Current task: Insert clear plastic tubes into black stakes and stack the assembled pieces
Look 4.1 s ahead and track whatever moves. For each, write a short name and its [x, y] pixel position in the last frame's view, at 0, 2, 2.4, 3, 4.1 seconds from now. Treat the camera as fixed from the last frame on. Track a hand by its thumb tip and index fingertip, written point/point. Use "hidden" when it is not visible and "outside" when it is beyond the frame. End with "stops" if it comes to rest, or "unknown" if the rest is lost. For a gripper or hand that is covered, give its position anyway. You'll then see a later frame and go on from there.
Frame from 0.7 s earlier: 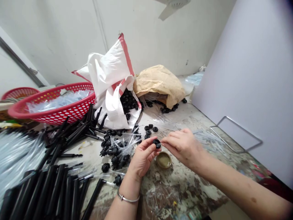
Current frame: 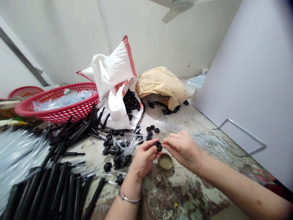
bunch of black stakes: [97, 123] [80, 126] [72, 121] [176, 118] [204, 146]
right hand: [164, 143]/[164, 149] [90, 137]/[83, 129] [77, 125]/[71, 113] [169, 124]/[162, 105] [193, 137]/[192, 130]

